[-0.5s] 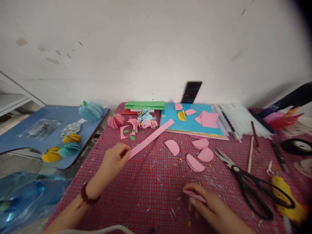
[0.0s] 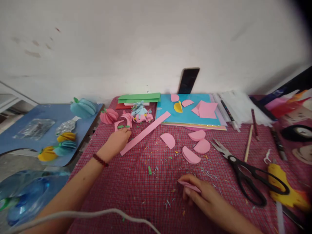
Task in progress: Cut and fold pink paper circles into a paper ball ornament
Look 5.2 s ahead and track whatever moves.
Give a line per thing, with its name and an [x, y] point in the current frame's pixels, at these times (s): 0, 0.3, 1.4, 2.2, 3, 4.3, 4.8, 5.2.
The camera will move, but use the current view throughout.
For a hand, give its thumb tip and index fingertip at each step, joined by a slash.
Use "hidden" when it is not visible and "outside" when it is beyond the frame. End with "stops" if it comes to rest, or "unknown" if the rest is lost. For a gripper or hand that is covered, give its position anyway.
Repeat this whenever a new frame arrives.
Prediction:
green paper leaf: [127, 129] [128, 126] hidden [171, 174] stops
large pink paper circle: [189, 186] [189, 185] [207, 202] [208, 198] [205, 188] [200, 190] [210, 200] [202, 197]
left hand: [127, 136]/[131, 136] [127, 128]/[129, 128] [198, 193]/[198, 183] [191, 193]/[194, 184] [189, 191]/[197, 197] [187, 182]/[183, 188] [201, 198]/[199, 191] [194, 187]/[192, 193]
right hand: [184, 187]/[177, 186] [185, 188]/[178, 186] [200, 177]/[189, 199] [196, 180]/[205, 204] [221, 183]/[199, 178] [233, 184]/[212, 192] [210, 195]/[209, 193] [205, 206]/[196, 192]

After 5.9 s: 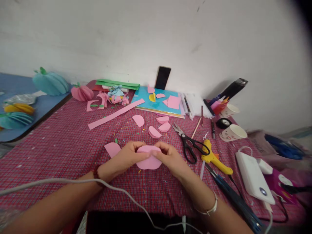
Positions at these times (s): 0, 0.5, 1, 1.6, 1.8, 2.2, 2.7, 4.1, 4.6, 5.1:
large pink paper circle: [149, 157] [151, 155] [153, 151] [151, 151] [151, 151] [147, 148] [149, 150] [149, 152] [147, 153] [147, 153]
small pink paper circle: hidden hidden hidden hidden hidden hidden hidden [159, 152] [156, 145] [149, 151]
left hand: [151, 156]/[148, 155] [151, 157]/[150, 157] [114, 132]/[118, 131] [112, 151]/[118, 139] [115, 150]/[119, 139] [148, 148]/[144, 153] [147, 149]/[145, 155] [147, 150]/[143, 156] [132, 136]/[132, 135] [111, 155]/[118, 140]
right hand: [151, 153]/[153, 154] [154, 149]/[159, 152] [153, 149]/[153, 149] [152, 148]/[153, 149] [153, 148]/[154, 150] [162, 155]/[156, 152] [162, 150]/[166, 151] [161, 143]/[159, 151] [157, 144]/[160, 148] [153, 149]/[152, 144]

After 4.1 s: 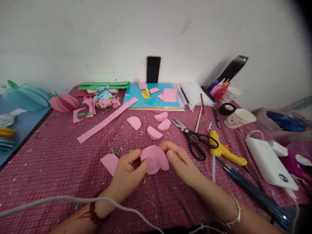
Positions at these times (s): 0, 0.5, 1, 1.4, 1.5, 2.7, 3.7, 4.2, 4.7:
folded pink paper circle: [110, 163] [110, 163] [112, 163] [126, 165] [133, 166] [147, 165] [117, 145] [119, 150] [121, 165]
small pink paper circle: [163, 159] [158, 150] [152, 157] hidden hidden hidden hidden hidden hidden
left hand: [149, 159]/[145, 166] [126, 146]/[127, 145] [109, 169]/[114, 150] [116, 167]/[117, 172] [122, 166]/[123, 170] [144, 158]/[135, 162] [114, 145]/[117, 139] [121, 143]/[119, 141] [123, 141]/[123, 142]
right hand: [164, 149]/[163, 158] [159, 150]/[163, 153] [155, 154]/[153, 148] [151, 160]/[146, 161] [148, 167]/[144, 164] [152, 159]/[161, 162] [166, 143]/[167, 143] [156, 169]/[150, 164] [156, 138]/[157, 133]

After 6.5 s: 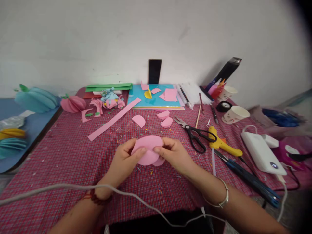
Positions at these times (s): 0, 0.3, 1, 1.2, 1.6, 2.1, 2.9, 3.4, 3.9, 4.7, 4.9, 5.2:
folded pink paper circles: [148, 150] [149, 143] [159, 145] [151, 153] hidden hidden hidden hidden hidden hidden hidden hidden
folded pink paper circles: [139, 121] [139, 121] [139, 121] [139, 121] [139, 121] [137, 122] [141, 149] [143, 149] [157, 143] [155, 153] hidden hidden
left hand: [145, 149]/[145, 151] [135, 140]/[132, 142] [119, 133]/[117, 133] [129, 145]/[128, 144] [132, 153]/[132, 157] [118, 131]/[120, 135] [140, 144]/[139, 144] [140, 141]/[139, 144] [117, 134]/[116, 131] [132, 155]/[132, 160] [131, 154]/[130, 160] [132, 151]/[130, 157]
right hand: [152, 150]/[156, 153] [157, 143]/[156, 141] [163, 143]/[156, 142] [159, 157]/[148, 153] [155, 160]/[150, 150] [136, 125]/[140, 118] [147, 152]/[142, 143] [152, 148]/[150, 150] [162, 136]/[161, 137] [160, 157]/[154, 158] [170, 133]/[162, 131] [168, 120]/[166, 121]

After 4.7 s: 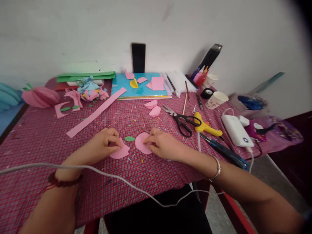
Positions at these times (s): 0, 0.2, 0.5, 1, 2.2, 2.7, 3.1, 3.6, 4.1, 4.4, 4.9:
folded pink paper circles: [155, 112] [154, 111] [153, 112] [129, 132] [132, 132] [91, 122] [100, 124] [126, 143] [122, 134] [110, 126] [131, 138]
left hand: [120, 146]/[121, 151] [119, 146]/[119, 152] [119, 142]/[118, 148] [129, 132]/[131, 126] [125, 131]/[126, 126] [71, 113]/[81, 118] [99, 122]/[94, 119] [128, 142]/[128, 138] [123, 134]/[123, 133] [112, 126]/[112, 123] [130, 138]/[132, 135]
right hand: [150, 145]/[144, 146] [158, 121]/[151, 119] [156, 108]/[154, 110] [135, 132]/[142, 136] [136, 131]/[137, 129] [148, 148]/[143, 141] [150, 139]/[148, 140] [148, 130]/[149, 132] [140, 135]/[138, 133] [148, 145]/[146, 143] [138, 128]/[139, 131]

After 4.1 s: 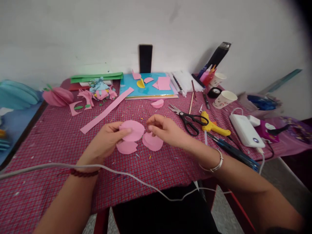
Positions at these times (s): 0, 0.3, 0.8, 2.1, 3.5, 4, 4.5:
folded pink paper circles: [132, 131] [121, 123] [141, 134] [118, 121] [120, 123] [120, 122] [125, 127]
left hand: [133, 130]/[132, 130] [123, 123]/[123, 120] [140, 134]/[141, 132] [121, 121]/[117, 115] [123, 123]/[119, 113] [121, 122]/[118, 117] [126, 127]/[127, 121]
right hand: [149, 132]/[147, 130] [156, 142]/[154, 140] [147, 125]/[148, 128] [157, 135]/[155, 139] [160, 129]/[159, 132] [155, 144]/[146, 135] [142, 121]/[147, 125]

